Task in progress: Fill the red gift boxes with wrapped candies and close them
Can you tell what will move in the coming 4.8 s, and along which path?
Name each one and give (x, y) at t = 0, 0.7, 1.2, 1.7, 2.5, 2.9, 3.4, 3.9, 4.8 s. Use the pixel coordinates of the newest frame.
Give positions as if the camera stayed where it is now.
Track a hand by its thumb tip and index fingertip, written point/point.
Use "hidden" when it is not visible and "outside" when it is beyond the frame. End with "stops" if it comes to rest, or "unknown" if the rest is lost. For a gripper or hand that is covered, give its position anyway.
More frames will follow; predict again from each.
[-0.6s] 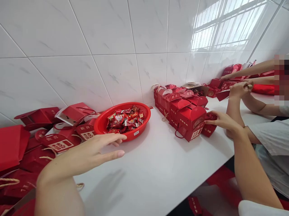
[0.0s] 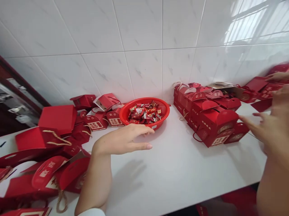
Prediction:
red gift box with tan rope handle: (75, 172) (110, 153) (129, 144) (141, 144) (150, 151) (148, 150) (149, 151) (143, 144) (142, 134)
left hand: (152, 145)/(153, 133) (151, 193)/(160, 162) (131, 128)/(127, 128) (137, 142)/(142, 136) (134, 155)/(140, 143) (133, 155)/(135, 146) (135, 156)/(139, 147) unknown

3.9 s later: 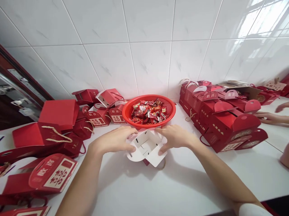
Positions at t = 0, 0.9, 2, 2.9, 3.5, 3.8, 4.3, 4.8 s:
right hand: (159, 153)/(157, 136) (154, 104)/(155, 107) (163, 95)/(162, 98) (162, 95)/(161, 98) (161, 97)/(161, 98) (162, 98)/(161, 97) (161, 99)/(161, 98) (166, 94)/(166, 96)

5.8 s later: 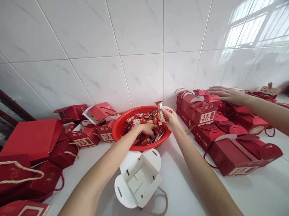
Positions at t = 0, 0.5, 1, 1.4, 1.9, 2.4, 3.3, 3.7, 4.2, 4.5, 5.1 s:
red gift box with tan rope handle: (139, 180) (139, 180) (139, 180) (139, 180) (139, 180) (139, 180) (139, 180) (139, 180) (139, 180) (139, 180) (139, 190)
bunch of red and white wrapped candies: (163, 113) (162, 113) (161, 114) (160, 114) (160, 114) (162, 114) (134, 163) (139, 145) (133, 182) (137, 198) (137, 198)
small red wrapped candy: hidden hidden hidden hidden hidden (139, 123) (112, 158) (120, 181) (120, 192) (121, 199) (121, 199)
left hand: (153, 138)/(159, 134) (147, 128)/(152, 119) (147, 121)/(148, 115) (147, 124)/(148, 116) (143, 121)/(147, 120) (140, 126)/(142, 128) (123, 157)/(127, 155) (131, 179)/(135, 177) (122, 166)/(128, 165) (122, 169)/(124, 167) (116, 200)/(123, 181)
right hand: (161, 108)/(161, 108) (161, 108)/(161, 108) (160, 109)/(160, 109) (159, 110)/(159, 110) (160, 109)/(159, 109) (161, 109)/(161, 109) (132, 163)/(135, 160) (137, 151)/(146, 147) (137, 179)/(134, 181) (144, 156)/(145, 156) (163, 205)/(155, 165)

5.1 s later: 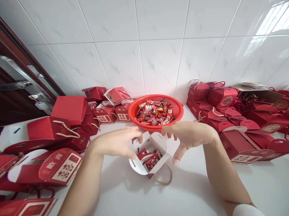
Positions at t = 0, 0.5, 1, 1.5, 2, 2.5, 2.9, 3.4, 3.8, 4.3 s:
red gift box with tan rope handle: (150, 157) (148, 161) (148, 159) (148, 158) (154, 153) (152, 154) (183, 145) (202, 96) (200, 98) (201, 99)
left hand: (134, 158)/(138, 148) (134, 182)/(145, 162) (144, 153)/(144, 143) (148, 154)/(146, 146) (154, 146)/(148, 143) (154, 145)/(148, 148) (147, 139)/(150, 132) (154, 122)/(153, 126) stops
right hand: (171, 165)/(165, 140) (156, 152)/(161, 139) (155, 158)/(155, 150) (158, 153)/(157, 145) (150, 164)/(154, 144) (151, 163)/(150, 142) (195, 151)/(176, 128) (200, 94)/(206, 88) (200, 96)/(205, 91) (195, 96)/(207, 86)

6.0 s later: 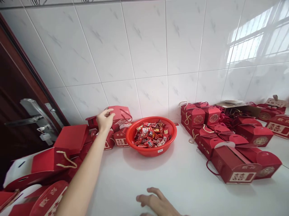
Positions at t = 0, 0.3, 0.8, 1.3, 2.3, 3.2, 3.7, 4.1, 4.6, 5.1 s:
red gift box with red rope handle: (119, 116) (141, 141) (161, 170) (158, 177) (149, 179) (155, 170) stops
bunch of red and gold wrapped candies: hidden hidden hidden hidden hidden hidden hidden (157, 131) (157, 126) (165, 125)
left hand: (113, 114)/(113, 110) (130, 130)/(132, 119) (166, 191)/(166, 199) (163, 194)/(163, 171) (131, 193)/(138, 167) (147, 150)/(146, 147) (148, 135)/(151, 129) (150, 131)/(151, 129) (154, 130)/(155, 125) (152, 142)/(154, 142)
right hand: outside/(134, 210) (171, 155)/(165, 152) (171, 163)/(168, 163) (162, 168)/(163, 164) (162, 193)/(154, 166) (168, 146)/(164, 141) (158, 127)/(158, 127) (158, 129)/(158, 129) (157, 127)/(160, 129) (161, 123)/(164, 124)

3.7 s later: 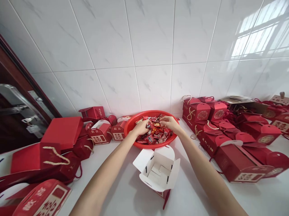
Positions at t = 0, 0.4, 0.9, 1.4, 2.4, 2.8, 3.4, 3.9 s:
bunch of red and gold wrapped candies: hidden (158, 126) (159, 121) (167, 120) stops
left hand: (148, 130)/(151, 124) (150, 126)/(151, 123) (155, 125)/(155, 120) (152, 138)/(154, 137) (158, 147)/(157, 142) (157, 148)/(156, 146) (156, 147)/(165, 145) (157, 142)/(161, 141)
right hand: (159, 123)/(159, 122) (158, 125)/(158, 124) (158, 122)/(161, 124) (163, 118)/(166, 119) (164, 117)/(166, 118) stops

